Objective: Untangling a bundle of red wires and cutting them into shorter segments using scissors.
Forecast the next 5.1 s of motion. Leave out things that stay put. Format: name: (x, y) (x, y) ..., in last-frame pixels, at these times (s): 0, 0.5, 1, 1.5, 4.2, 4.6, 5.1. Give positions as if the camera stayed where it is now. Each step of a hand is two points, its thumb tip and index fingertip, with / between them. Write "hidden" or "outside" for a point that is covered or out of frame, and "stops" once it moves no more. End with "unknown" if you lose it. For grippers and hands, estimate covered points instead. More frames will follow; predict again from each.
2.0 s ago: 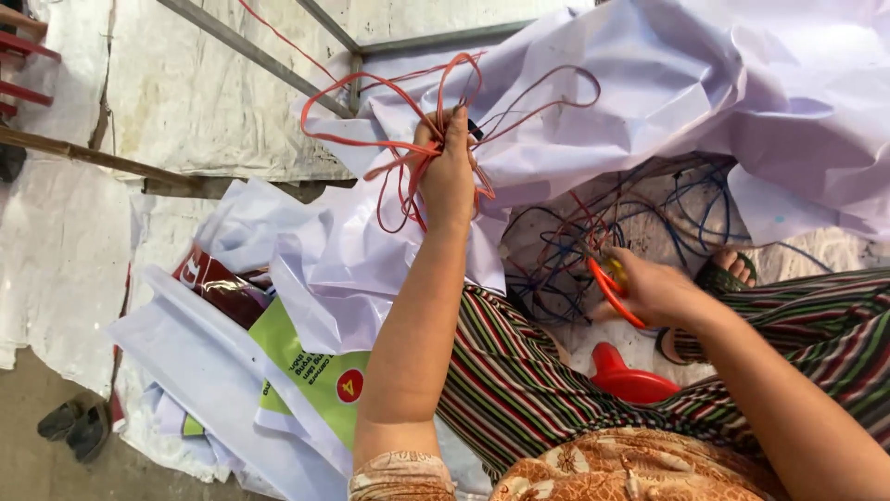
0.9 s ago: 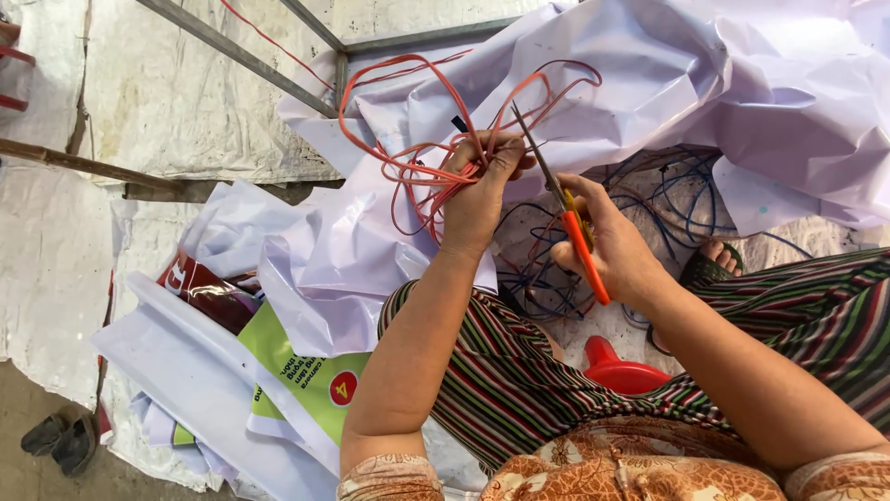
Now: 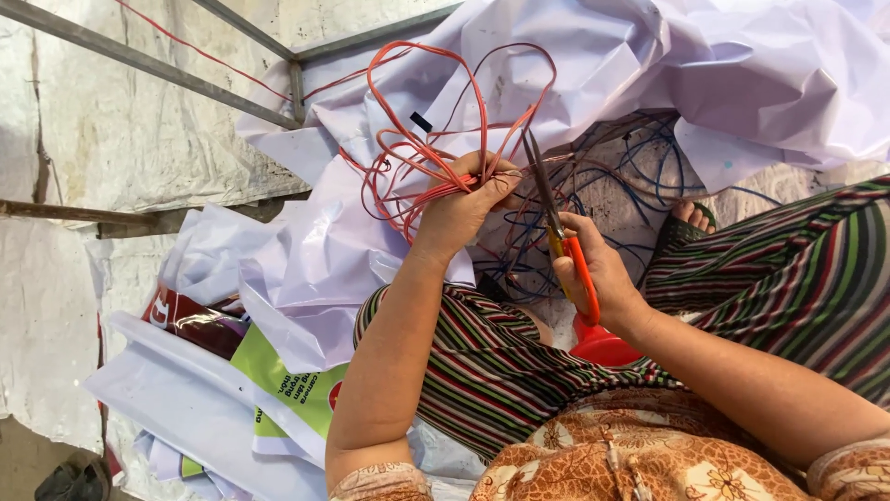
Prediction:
red wire bundle: (442, 153) (459, 159) (463, 158) (462, 157) (634, 297) (593, 283) (561, 282)
orange and yellow scissors: (559, 234) (561, 249) (563, 252) (564, 256) (549, 230) stops
left hand: (516, 179)/(512, 176) (532, 194)/(529, 190) (538, 198)/(537, 192) (526, 191)/(529, 187) (620, 313)/(604, 295) (517, 236)/(521, 234) (408, 205)/(385, 179)
right hand: (553, 258)/(554, 216) (547, 288)/(552, 231) (555, 274)/(553, 237) (543, 273)/(551, 245) (680, 137)/(654, 104) (671, 131)/(661, 121) (601, 143)/(593, 143)

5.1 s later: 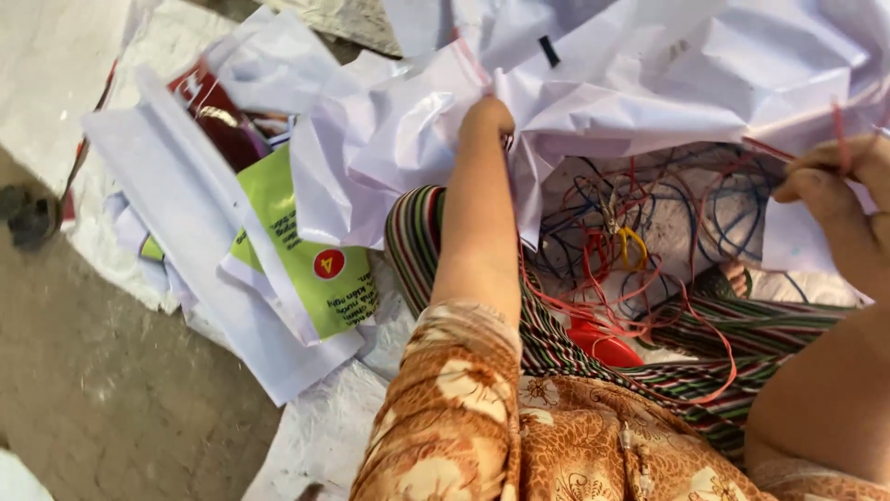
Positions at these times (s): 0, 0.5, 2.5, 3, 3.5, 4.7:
red wire bundle: (626, 285) (615, 271) (662, 280) (709, 263) (699, 256) (769, 238)
orange and yellow scissors: (612, 234) (612, 234) (612, 234) (612, 234) (612, 234) (650, 257)
left hand: (502, 133)/(492, 94) (574, 95)/(587, 92) (608, 100)/(572, 100) (647, 208)/(633, 202) (670, 240)/(686, 192) (732, 207)/(762, 201)
right hand: (812, 177)/(801, 171) outside/(887, 149) unknown

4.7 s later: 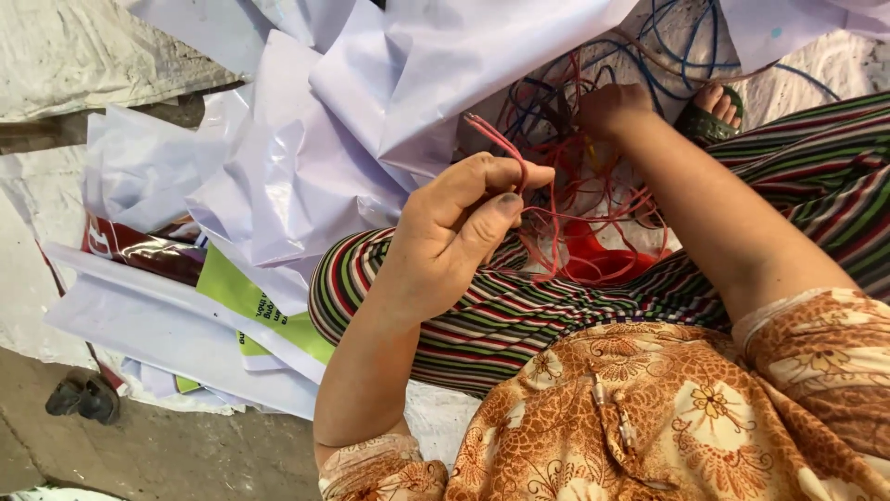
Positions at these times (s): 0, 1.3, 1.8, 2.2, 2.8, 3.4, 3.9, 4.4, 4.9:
red wire bundle: (570, 216) (564, 232) (566, 215) (552, 220) (534, 228) (493, 275) (530, 268) (530, 270) (503, 281)
orange and yellow scissors: (584, 146) (616, 104) (554, 154) (514, 156) (492, 128) (440, 105) (587, 69) (583, 54) (523, 133)
large crumpled white sheet: (501, 35) (501, 35) (501, 35) outside outside (373, 12) stops
left hand: (517, 205)/(543, 177) (473, 169)/(494, 161) (499, 161)/(514, 175) (454, 189)/(461, 188) (434, 170)/(445, 174) (392, 148)/(420, 148) (469, 203)/(474, 185) (477, 199)/(480, 188) (383, 174)/(388, 152)
right hand: (576, 126)/(603, 130) (607, 59)/(598, 51) (566, 65)/(566, 77) outside outside (451, 179)/(473, 64) (511, 182)/(533, 34) (516, 164)/(523, 30) (496, 204)/(480, 48)

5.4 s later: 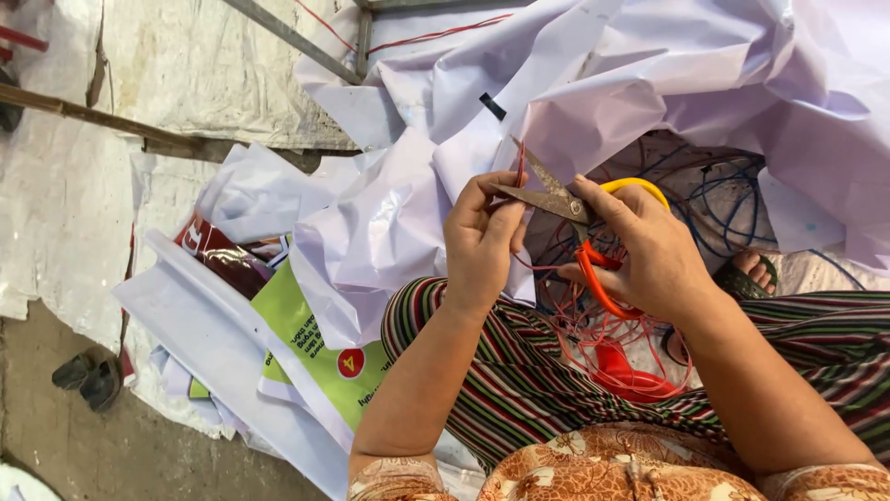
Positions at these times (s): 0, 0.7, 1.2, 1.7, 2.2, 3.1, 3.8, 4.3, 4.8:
orange and yellow scissors: (581, 216) (584, 218) (590, 216) (587, 218) (586, 220) (584, 218) (592, 212) (584, 212) (603, 195)
left hand: (514, 209)/(516, 183) (536, 206)/(524, 207) (529, 199)/(529, 203) (535, 207)/(528, 178) (537, 212)/(522, 196) (520, 202)/(519, 190) (502, 188)/(514, 163) (521, 195)/(522, 183) (496, 184)/(508, 162)
right hand: (565, 282)/(575, 186) (560, 263)/(580, 181) (558, 259)/(583, 177) (561, 261)/(580, 178) (561, 260)/(582, 182) (565, 253)/(580, 176) (570, 245)/(587, 165) (560, 243)/(580, 171) (578, 237)/(600, 161)

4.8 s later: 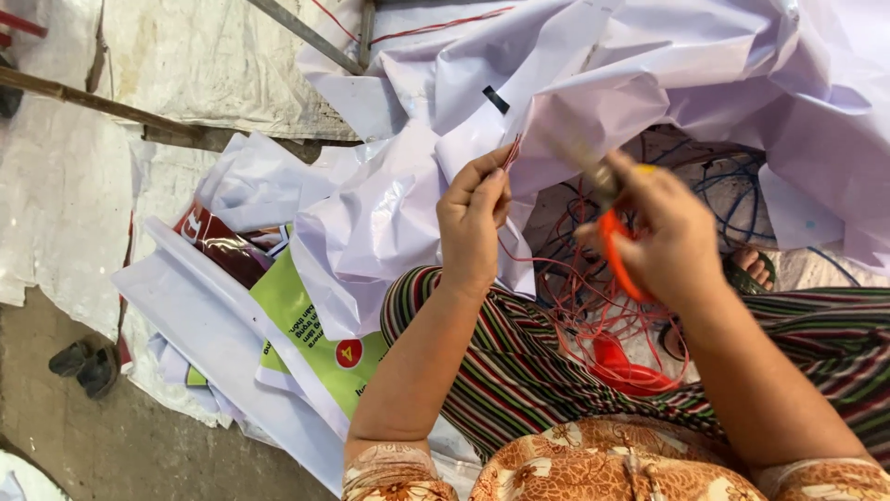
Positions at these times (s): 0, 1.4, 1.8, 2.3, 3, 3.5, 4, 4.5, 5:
red wire bundle: (591, 299) (610, 289) (607, 316) (606, 313) (614, 318) (613, 320) (621, 303) (605, 312) (614, 315)
orange and yellow scissors: (609, 188) (640, 166) (589, 201) (590, 200) (589, 203) (595, 197) (656, 166) (597, 195) (598, 199)
left hand: (502, 175)/(515, 152) (523, 193)/(531, 162) (510, 180)/(514, 153) (510, 176)/(518, 149) (523, 180)/(521, 144) (533, 184)/(533, 142) (556, 206)/(564, 159) (528, 191)/(535, 149) (535, 195)/(542, 156)
right hand: (583, 230)/(607, 153) (618, 197)/(641, 133) (568, 243)/(585, 170) (565, 242)/(582, 169) (568, 239)/(582, 169) (574, 231)/(590, 164) (619, 202)/(652, 133) (573, 249)/(601, 149) (570, 240)/(597, 160)

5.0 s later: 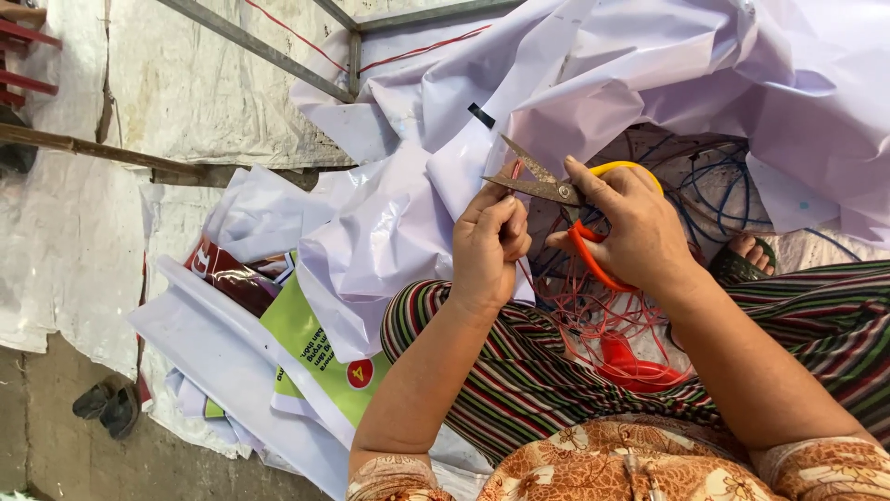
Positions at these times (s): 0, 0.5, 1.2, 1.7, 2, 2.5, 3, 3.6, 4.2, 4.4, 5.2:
left hand: (510, 200)/(515, 162) (511, 202)/(513, 163) (513, 195)/(506, 180) (512, 194)/(507, 188) (508, 192)/(509, 191) (502, 198)/(508, 176) (512, 195)/(511, 191) (510, 184)/(514, 172) (509, 191)/(506, 188) (501, 188)/(509, 177) (520, 199)/(514, 195)

